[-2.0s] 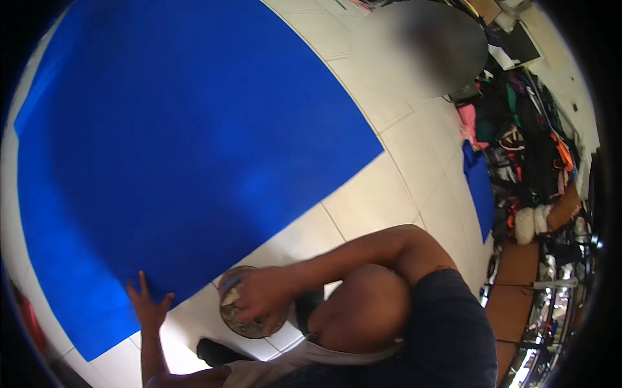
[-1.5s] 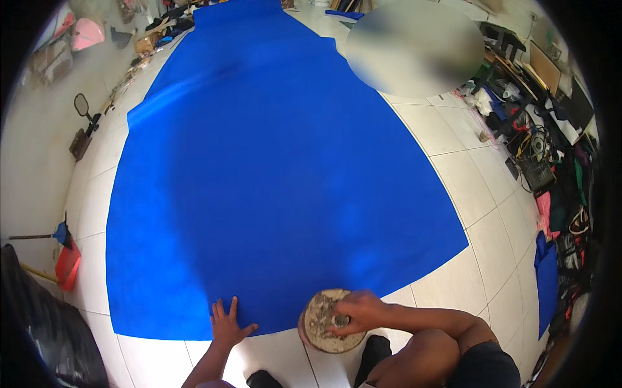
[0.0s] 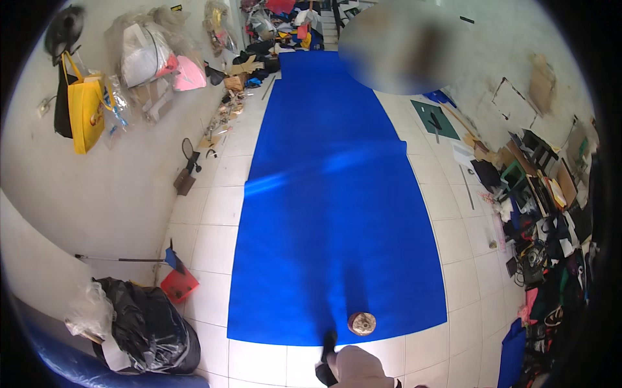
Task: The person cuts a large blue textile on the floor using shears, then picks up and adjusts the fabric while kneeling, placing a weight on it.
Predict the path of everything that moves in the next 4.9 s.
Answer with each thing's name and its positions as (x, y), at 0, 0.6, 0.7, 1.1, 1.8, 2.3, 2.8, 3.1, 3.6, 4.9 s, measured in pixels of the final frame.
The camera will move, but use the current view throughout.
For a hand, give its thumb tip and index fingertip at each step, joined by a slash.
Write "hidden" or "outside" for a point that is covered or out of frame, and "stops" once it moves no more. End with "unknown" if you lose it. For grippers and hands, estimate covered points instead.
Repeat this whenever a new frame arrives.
large blue fabric sheet: (326, 175) (326, 175) (326, 175) (326, 175) (326, 175) (326, 175) (326, 175) (326, 175) (285, 104) (290, 111)
left hand: outside (218, 332)/(217, 332) (216, 330)/(216, 330) (163, 245)/(165, 248) (186, 173)/(187, 177) (216, 102)/(216, 105) (258, 114)/(256, 116) (274, 113)/(271, 118) (273, 98)/(273, 100) (268, 101)/(269, 101)
right hand: outside (319, 218)/(319, 222) (311, 213)/(311, 216) (269, 240)/(277, 247) (227, 111)/(232, 115) (231, 99)/(232, 103) (239, 109)/(239, 111) (246, 100)/(244, 102) (239, 106)/(237, 108) (242, 106)/(240, 107)

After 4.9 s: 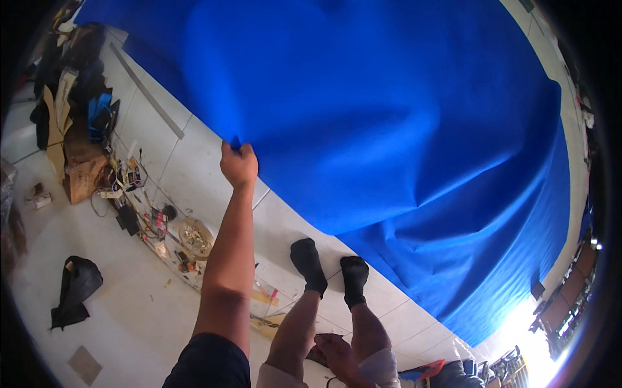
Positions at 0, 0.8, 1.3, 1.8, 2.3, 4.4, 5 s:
large blue fabric sheet: (379, 121) (368, 121) (363, 123) (361, 121) (381, 136) (294, 12) (294, 12)
left hand: (242, 146)/(233, 136) (244, 159)/(234, 152) (236, 111)/(231, 105) (242, 159)/(234, 157) (245, 152)/(244, 154) (241, 257)/(230, 256) (192, 11)/(199, 41)

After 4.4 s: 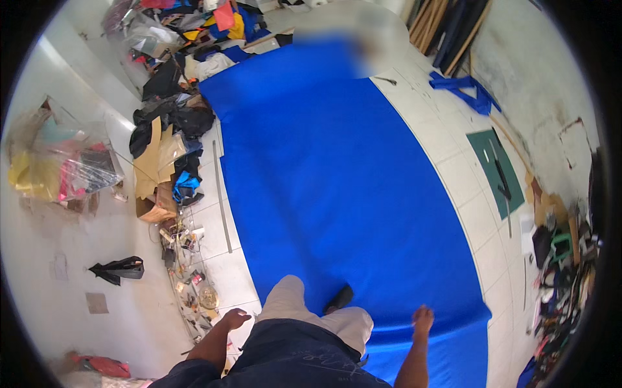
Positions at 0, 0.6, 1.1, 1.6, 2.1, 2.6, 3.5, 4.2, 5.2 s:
large blue fabric sheet: (350, 223) (350, 223) (350, 223) (350, 223) (310, 149) (313, 173) stops
left hand: (261, 312)/(255, 311) (275, 252)/(273, 258) (236, 173)/(235, 178) (246, 161)/(236, 165) (237, 160)/(236, 162) (284, 168)/(286, 174) (385, 117)/(385, 119) (364, 105)/(367, 108) (264, 64)/(262, 70)
right hand: (430, 309)/(428, 312) (396, 224)/(396, 227) (274, 137)/(277, 138) (264, 144)/(267, 146) (267, 143)/(272, 145) (276, 136)/(282, 139) (328, 70)/(328, 71) (313, 63)/(313, 65) (237, 99)/(236, 97)

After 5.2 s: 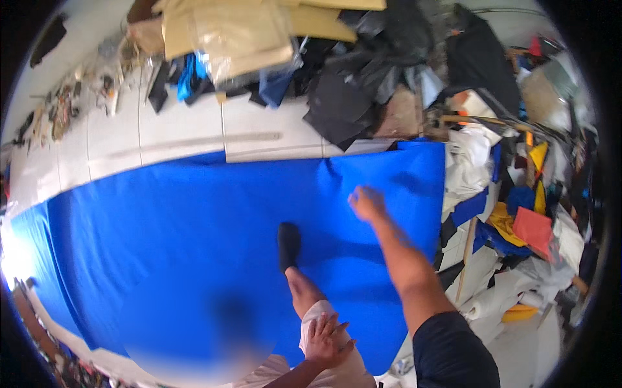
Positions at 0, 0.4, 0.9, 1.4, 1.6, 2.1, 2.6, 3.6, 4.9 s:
large blue fabric sheet: (224, 238) (224, 238) (212, 241) (166, 264) (147, 260) (147, 260) (147, 260) (147, 260) (209, 347)
left hand: (351, 345)/(346, 327) (354, 331)/(352, 315) (357, 332)/(354, 317) (347, 341)/(345, 328) (320, 347)/(317, 335) outside outside outside (218, 363)/(213, 363)
right hand: (353, 196)/(362, 193) (326, 157)/(338, 169) (340, 171)/(342, 160) (351, 189)/(350, 174) (329, 284)/(325, 270) (335, 360)/(334, 356) (353, 383)/(356, 382) outside (319, 349)/(319, 346)

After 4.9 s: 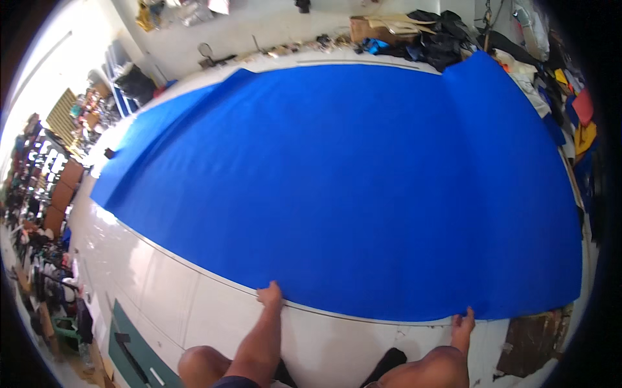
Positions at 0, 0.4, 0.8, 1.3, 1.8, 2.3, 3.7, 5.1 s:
large blue fabric sheet: (321, 175) (290, 180) (278, 184) (298, 180) (295, 171) (286, 184) (357, 219) (345, 216)
left hand: (275, 281)/(261, 288) (266, 274)/(259, 281) (291, 271)/(291, 274) (266, 252)/(257, 248) (234, 192)/(220, 187) (282, 268)/(277, 265) (254, 278)/(256, 281) (253, 272)/(252, 276)
right hand: (472, 304)/(470, 306) (504, 269)/(500, 268) (508, 289)/(505, 287) (494, 280)/(490, 278) (546, 251)/(542, 242) (497, 289)/(494, 286) (456, 301)/(455, 302) (472, 294)/(469, 296)

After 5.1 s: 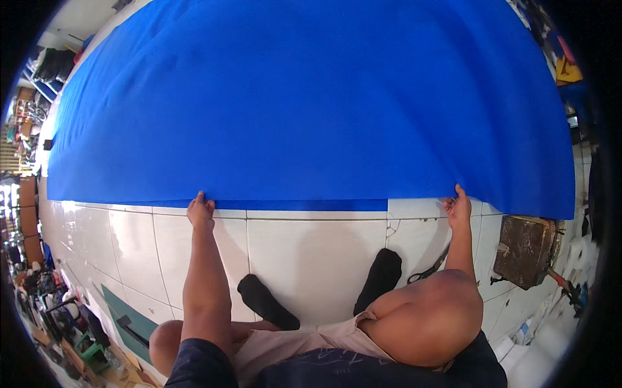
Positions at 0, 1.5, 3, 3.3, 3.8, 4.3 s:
large blue fabric sheet: (292, 97) (368, 94) (347, 111) (288, 81) (235, 70) (235, 70)
left hand: (200, 193)/(201, 197) (224, 206)/(218, 196) (211, 198)/(218, 199) (217, 202)/(222, 213) (244, 192)/(220, 186) (276, 198)/(250, 185)
right hand: (458, 184)/(455, 187) (446, 203)/(462, 211) (390, 216)/(393, 204) (384, 213)/(385, 203) (402, 183)/(408, 169) (396, 96)/(403, 82)

